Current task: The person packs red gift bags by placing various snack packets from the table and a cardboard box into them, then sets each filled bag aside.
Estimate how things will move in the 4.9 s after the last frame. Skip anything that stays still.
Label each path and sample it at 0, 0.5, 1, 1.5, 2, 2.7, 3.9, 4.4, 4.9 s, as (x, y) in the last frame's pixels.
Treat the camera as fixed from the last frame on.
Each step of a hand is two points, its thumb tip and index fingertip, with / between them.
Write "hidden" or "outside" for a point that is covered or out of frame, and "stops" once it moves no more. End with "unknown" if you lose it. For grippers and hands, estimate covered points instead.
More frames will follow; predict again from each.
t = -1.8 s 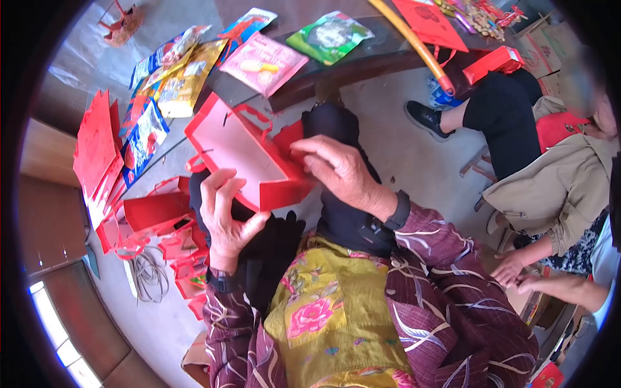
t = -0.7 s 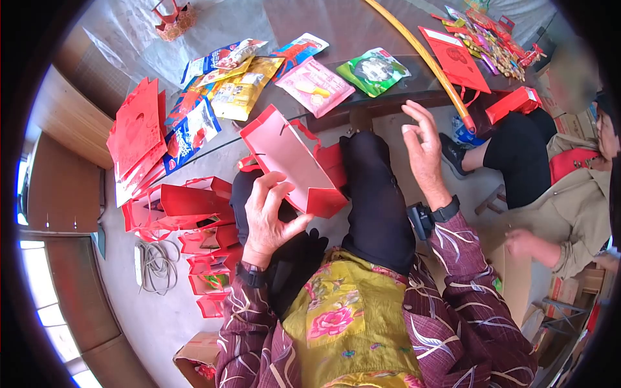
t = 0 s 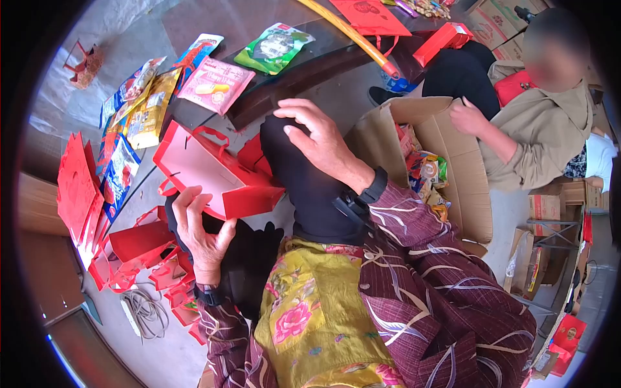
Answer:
open red gift bag: (213, 173) (212, 168) (213, 172) (227, 173) (234, 172) (235, 172) (231, 170) (213, 168) (204, 168)
bunch of blue, white and green snack packets: hidden hidden hidden hidden (414, 188) (411, 183) (420, 170) (417, 118) (230, 36)
right hand: (291, 129)/(282, 111) (380, 73)/(383, 63) (397, 71)/(392, 64) (419, 124)/(411, 130) (419, 199)/(421, 203) (408, 178)/(415, 165) (427, 156)/(427, 149) (439, 100)/(443, 94) (269, 3)/(262, 1)

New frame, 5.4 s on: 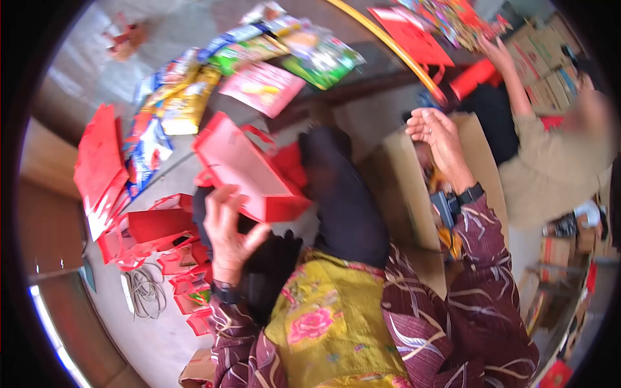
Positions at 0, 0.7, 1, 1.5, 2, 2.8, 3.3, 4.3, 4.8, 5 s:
open red gift bag: (247, 170) (279, 179) (280, 180) (263, 172) (253, 172) (271, 180) (283, 181) (280, 177) stops
large yellow snack bag: hidden (458, 227) (458, 222) (460, 207) (359, 32) (305, 53) stops
left hand: (276, 223)/(242, 197) (277, 216)/(250, 191) (277, 217)/(250, 191) (278, 220)/(245, 192) (279, 221)/(248, 198) (276, 220)/(248, 193) (280, 215)/(254, 191) (279, 216)/(251, 192) stops
right hand: (426, 111)/(413, 113) (435, 244)/(440, 221) (446, 236)/(445, 228) (467, 191)/(470, 185) (460, 62)/(453, 49) (442, 174)/(440, 178) (416, 234)/(421, 215) (412, 200)/(415, 199) (429, 252)/(433, 252) (426, 254)/(423, 254)

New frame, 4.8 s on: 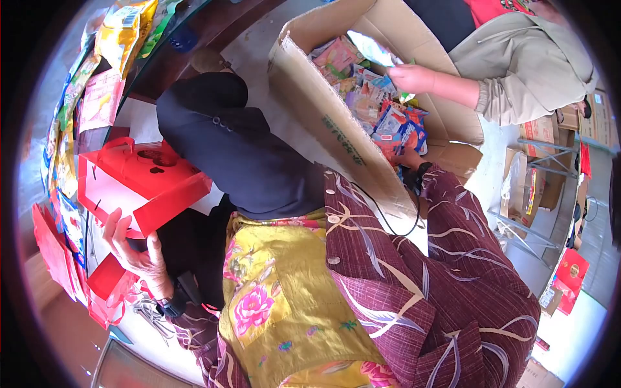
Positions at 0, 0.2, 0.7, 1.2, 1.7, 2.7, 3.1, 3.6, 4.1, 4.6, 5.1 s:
open red gift bag: (141, 186) (141, 187) (143, 186) (143, 185) (139, 186) (136, 184) (132, 186) (116, 195) (108, 199) (106, 199) (128, 187)
bunch of red, blue and green snack packets: (390, 147) (390, 147) (387, 144) (384, 144) (376, 127) (369, 108) (382, 94) (374, 42) (104, 19) (78, 76) (78, 76)
right hand: (389, 156)/(394, 154) (387, 158)/(385, 159) (380, 152)/(377, 154) (380, 155)/(377, 156) (371, 138)/(365, 142) (371, 122)/(373, 121) (390, 100)/(390, 95) (390, 55)/(390, 46) unknown

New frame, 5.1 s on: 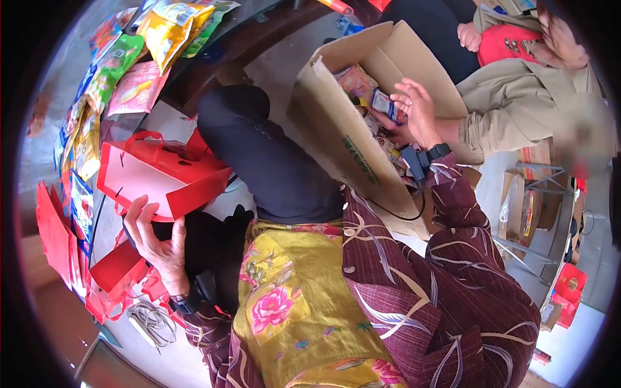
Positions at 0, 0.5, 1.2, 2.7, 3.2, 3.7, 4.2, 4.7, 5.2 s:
open red gift bag: (160, 177) (168, 172) (170, 166) (169, 165) (164, 169) (138, 181) stops
white and light blue snack packets: hidden hidden hidden (349, 107) (381, 91) outside (85, 67) (83, 73) (83, 73)
light green snack packet: hidden hidden hidden hidden hidden hidden (135, 63) (135, 63) (203, 121)
right hand: (409, 85)/(403, 80) (381, 140)/(377, 141) (344, 122)/(349, 97) (347, 119)/(347, 116) (391, 95)/(389, 97) outside (77, 54)/(88, 40) (186, 94)/(159, 87) (211, 85)/(197, 85)

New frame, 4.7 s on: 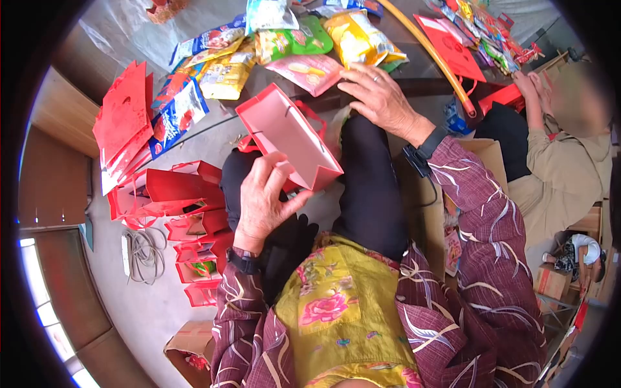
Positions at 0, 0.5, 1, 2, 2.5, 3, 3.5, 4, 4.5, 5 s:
open red gift bag: (288, 138) (286, 139) (284, 138) (304, 148) (319, 149) (321, 151) (316, 150) stops
light green snack packet: (336, 131) (337, 131) (337, 127) (398, 40) stops
small pink and white snack packets: hidden hidden hidden hidden (457, 227) (448, 247) (442, 229) (433, 219) (431, 218) (420, 212)
left hand: (308, 191)/(290, 170) (310, 190)/(288, 168) (305, 190)/(286, 171) (306, 189)/(287, 168) (312, 185)/(288, 163) (313, 178)/(293, 161) (306, 178)/(287, 162) stops
right hand: (356, 106)/(344, 86) (364, 110)/(354, 102) (364, 106)/(362, 104) (481, 161)/(476, 158) (449, 220)/(452, 219) (455, 250)/(459, 258) (436, 243)/(439, 246) (430, 231)/(435, 224) (436, 222)/(432, 222) (417, 219)/(414, 218)

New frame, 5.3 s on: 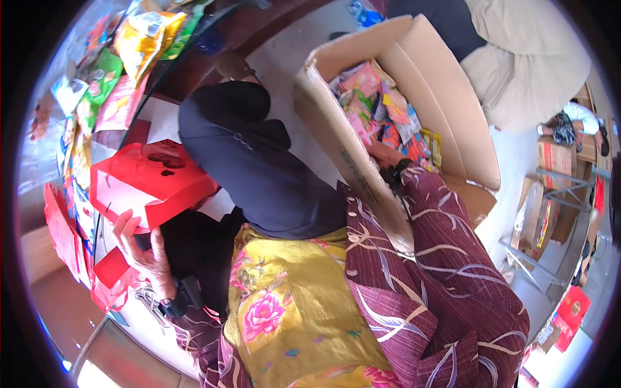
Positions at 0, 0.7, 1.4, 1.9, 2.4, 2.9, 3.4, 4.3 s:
open red gift bag: (148, 184) (130, 195) (120, 205) (120, 203) (155, 189) stops
small pink and white snack packets: (361, 131) (412, 117) outside (121, 1) hidden hidden hidden hidden
small yellow snack packet: (400, 166) (400, 166) (400, 166) (400, 166) (400, 166) (400, 166) (381, 151) (410, 190)
right hand: (355, 145)/(354, 141) (416, 117)/(407, 117) outside outside (420, 166)/(419, 157) (384, 163)/(387, 142) (364, 165)/(369, 154) (400, 190)/(400, 191)

